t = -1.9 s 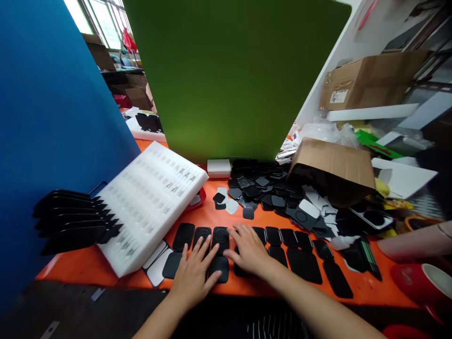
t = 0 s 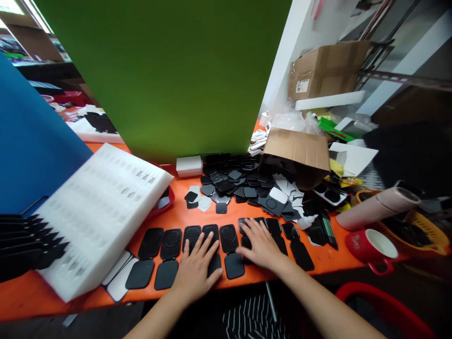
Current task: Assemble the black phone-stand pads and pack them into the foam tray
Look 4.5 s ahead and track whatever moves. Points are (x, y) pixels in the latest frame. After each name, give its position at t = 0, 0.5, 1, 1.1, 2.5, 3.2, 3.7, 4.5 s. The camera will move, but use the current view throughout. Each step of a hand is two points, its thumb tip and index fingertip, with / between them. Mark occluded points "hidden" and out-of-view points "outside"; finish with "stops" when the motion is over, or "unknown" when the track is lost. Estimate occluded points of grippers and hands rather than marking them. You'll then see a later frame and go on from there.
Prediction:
black hinged phone-stand pad: (246, 238) (261, 255) (250, 246) stops
black hinged phone-stand pad: (263, 233) (264, 236) (265, 241) (264, 242) (276, 241) (264, 242) stops
black hinged phone-stand pad: (277, 236) (277, 236) (277, 236) (277, 236) (277, 236) (281, 241) (290, 258) (278, 241)
left hand: (221, 269)/(222, 242) (231, 271)/(232, 241) (241, 266)/(242, 238) (252, 266)/(252, 238) (252, 262)/(255, 237) unknown
right hand: (238, 253)/(238, 227) (264, 237)/(257, 232) (260, 244)/(258, 223) (270, 282)/(260, 239) (290, 242)/(283, 232) (272, 235)/(271, 219) (309, 278)/(288, 255) (294, 237)/(296, 231)

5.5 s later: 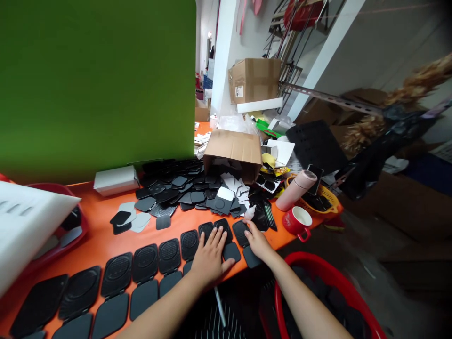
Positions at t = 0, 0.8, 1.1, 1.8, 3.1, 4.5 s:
small white glue bottle: (249, 214) (250, 214) (251, 207) (242, 209) (241, 207) (252, 214)
right hand: (247, 231)/(243, 222) (255, 207)/(250, 208) (247, 205)/(249, 204) (237, 207)/(236, 209) (237, 205)/(236, 208) (247, 212)/(249, 212)

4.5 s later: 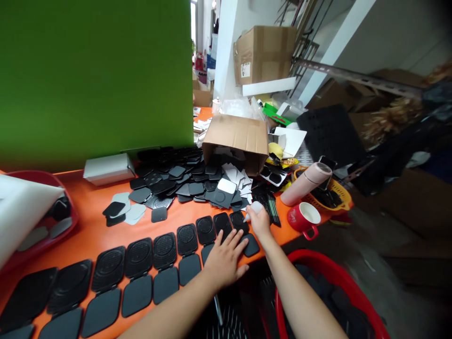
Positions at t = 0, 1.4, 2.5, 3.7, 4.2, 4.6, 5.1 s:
small white glue bottle: (254, 209) (229, 204) (225, 210) (209, 211) (200, 220) (192, 214) (195, 212)
left hand: (250, 268)/(250, 240) (251, 269)/(245, 243) (248, 270)/(246, 242) (214, 289)/(213, 254) stops
right hand: (249, 207)/(251, 207) (224, 202)/(224, 204) (219, 208)/(220, 211) (203, 208)/(203, 211) (193, 220)/(197, 223) (185, 213)/(188, 216) (187, 211)/(189, 214)

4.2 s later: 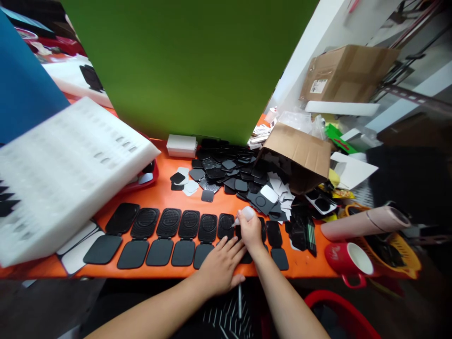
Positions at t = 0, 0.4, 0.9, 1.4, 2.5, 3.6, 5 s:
small white glue bottle: (246, 214) (240, 205) (242, 205) (228, 216) (217, 204) (198, 199) (174, 196)
left hand: (248, 280)/(249, 247) (248, 280)/(248, 247) (249, 282)/(249, 247) (205, 273)/(216, 250) (204, 272)/(213, 249) (204, 274)/(211, 249) (166, 259)/(175, 249)
right hand: (240, 211)/(240, 215) (236, 202)/(234, 206) (238, 201)/(235, 204) (221, 213)/(221, 216) (211, 202)/(209, 207) (190, 199)/(193, 201) (167, 196)/(171, 198)

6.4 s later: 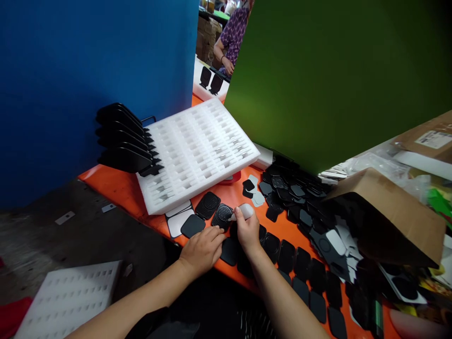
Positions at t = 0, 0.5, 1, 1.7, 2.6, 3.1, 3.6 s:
small white glue bottle: (244, 211) (242, 196) (244, 196) (227, 198) (225, 186) (239, 190) (278, 223)
left hand: (219, 244)/(227, 238) (219, 244)/(226, 238) (219, 244)/(226, 239) (203, 229)/(209, 223) stops
right hand: (238, 209)/(238, 212) (237, 193)/(235, 195) (240, 191)/(235, 195) (220, 196)/(222, 199) (219, 183)/(221, 185) (237, 184)/(233, 187) (280, 220)/(278, 219)

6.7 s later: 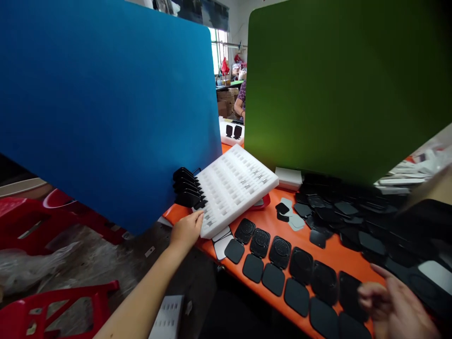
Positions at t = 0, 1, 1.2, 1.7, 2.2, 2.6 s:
thin metal ring: hidden hidden (235, 240) (244, 226) stops
left hand: (203, 216)/(205, 213) (196, 214)/(196, 211) (215, 242)/(219, 237) (237, 243)/(243, 238) (235, 244)/(246, 237) (226, 244)/(232, 237)
right hand: (379, 277)/(368, 267) (256, 249)/(251, 252) (250, 241)/(245, 250) (251, 221)/(249, 221) (251, 219)/(248, 218) (262, 219)/(257, 217)

